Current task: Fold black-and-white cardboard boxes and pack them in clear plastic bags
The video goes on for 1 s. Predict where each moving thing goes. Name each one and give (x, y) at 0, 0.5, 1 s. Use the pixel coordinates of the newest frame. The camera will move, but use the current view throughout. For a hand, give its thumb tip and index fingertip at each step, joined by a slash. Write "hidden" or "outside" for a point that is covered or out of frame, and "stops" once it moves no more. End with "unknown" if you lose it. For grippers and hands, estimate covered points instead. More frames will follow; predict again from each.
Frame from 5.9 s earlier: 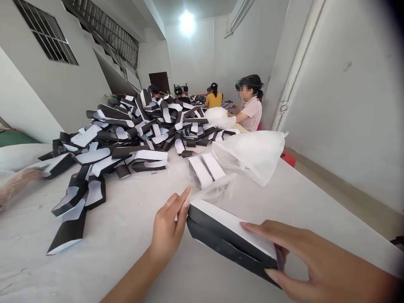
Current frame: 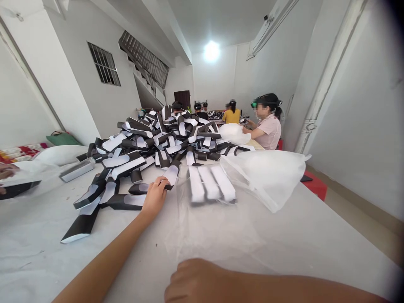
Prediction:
black-and-white cardboard box piece: (169, 176) (197, 183) (201, 189)
black-and-white cardboard box piece: (141, 188) (167, 191) (191, 187)
left hand: (163, 190)/(171, 187) (183, 210)/(197, 203) (190, 226)/(200, 216)
right hand: outside (197, 194)/(192, 194) (198, 196)/(195, 199)

